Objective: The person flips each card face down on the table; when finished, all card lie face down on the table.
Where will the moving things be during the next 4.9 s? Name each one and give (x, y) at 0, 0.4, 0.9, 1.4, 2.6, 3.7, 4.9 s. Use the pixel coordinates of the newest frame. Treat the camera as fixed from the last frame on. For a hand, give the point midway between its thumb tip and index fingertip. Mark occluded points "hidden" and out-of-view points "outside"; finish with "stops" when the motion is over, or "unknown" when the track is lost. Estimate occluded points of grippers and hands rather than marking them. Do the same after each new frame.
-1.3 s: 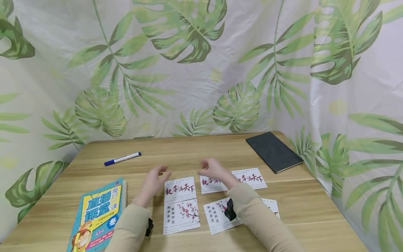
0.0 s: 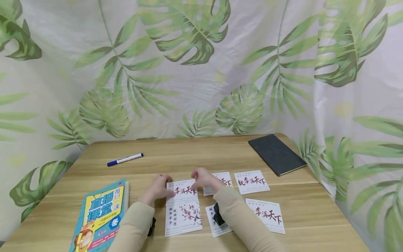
white card with red calligraphy: (182, 191) (182, 191) (182, 191) (182, 193) (182, 181) (183, 182) (179, 189)
left hand: (167, 186) (167, 187) (166, 184) (164, 189) (167, 170) (172, 178) (162, 186)
right hand: (185, 182) (184, 184) (184, 183) (182, 185) (176, 178) (180, 169) (184, 183)

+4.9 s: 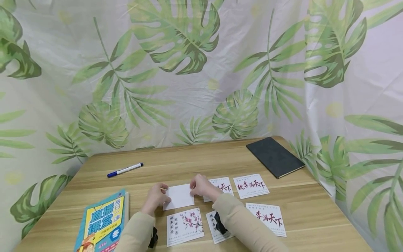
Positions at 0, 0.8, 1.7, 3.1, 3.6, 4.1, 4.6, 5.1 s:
left hand: (161, 194) (189, 172) (203, 178) (200, 185) (196, 176) (200, 176) (202, 175) (203, 177)
right hand: (183, 190) (218, 173) (216, 177) (216, 182) (214, 183) (209, 181) (204, 176) (205, 176)

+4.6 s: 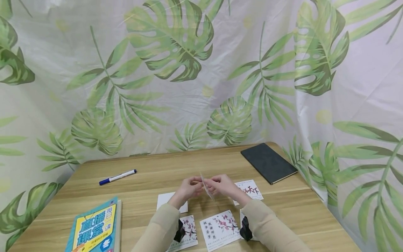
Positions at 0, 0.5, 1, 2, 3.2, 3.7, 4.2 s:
left hand: (197, 181) (197, 183) (195, 186) (191, 189) (211, 170) (220, 171) (227, 175)
right hand: (198, 181) (199, 181) (213, 181) (215, 191) (231, 175) (245, 176) (249, 178)

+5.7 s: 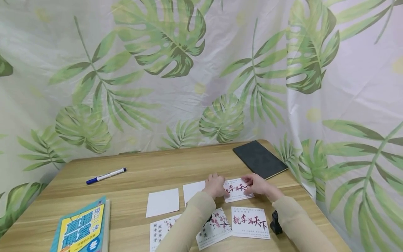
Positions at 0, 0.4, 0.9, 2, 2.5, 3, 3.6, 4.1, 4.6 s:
white card with red calligraphy: (238, 189) (238, 189) (241, 188) (239, 183) (236, 179) (238, 180) (240, 182) (239, 187) (239, 189)
left hand: (220, 188) (220, 185) (220, 176) (222, 174) (226, 175) (228, 177) (222, 176) (220, 182) (220, 182)
right hand: (235, 185) (234, 184) (231, 182) (229, 176) (229, 171) (231, 169) (240, 171) (241, 177) (239, 181)

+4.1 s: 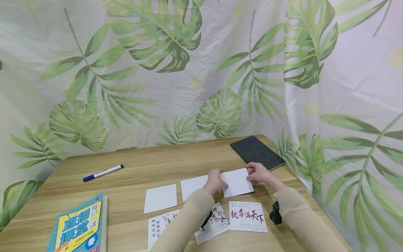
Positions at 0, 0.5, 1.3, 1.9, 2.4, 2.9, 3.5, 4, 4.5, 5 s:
white card with red calligraphy: (247, 216) (247, 216) (247, 216) (247, 216) (247, 216) (250, 217) (250, 218) (250, 218) (252, 217) (254, 211)
left hand: (218, 178) (218, 178) (221, 173) (227, 193) (231, 206) (232, 212) (232, 222) (232, 223) (232, 224) (236, 219)
right hand: (238, 173) (237, 176) (242, 176) (253, 193) (253, 201) (252, 208) (251, 211) (251, 211) (252, 206) (252, 194)

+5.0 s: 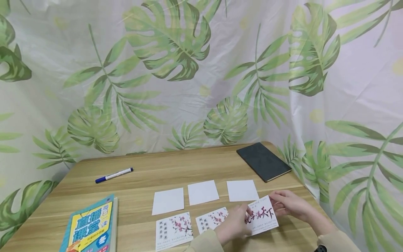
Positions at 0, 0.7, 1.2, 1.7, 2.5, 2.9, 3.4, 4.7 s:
white card with red calligraphy: (261, 215) (263, 213) (257, 213) (256, 218) (260, 222) stops
left hand: (242, 222) (247, 205) (244, 201) (236, 208) (234, 212) (232, 210) (203, 198) (195, 221)
right hand: (259, 198) (251, 199) (247, 206) (250, 208) (260, 208) (261, 209) (245, 201) (214, 211)

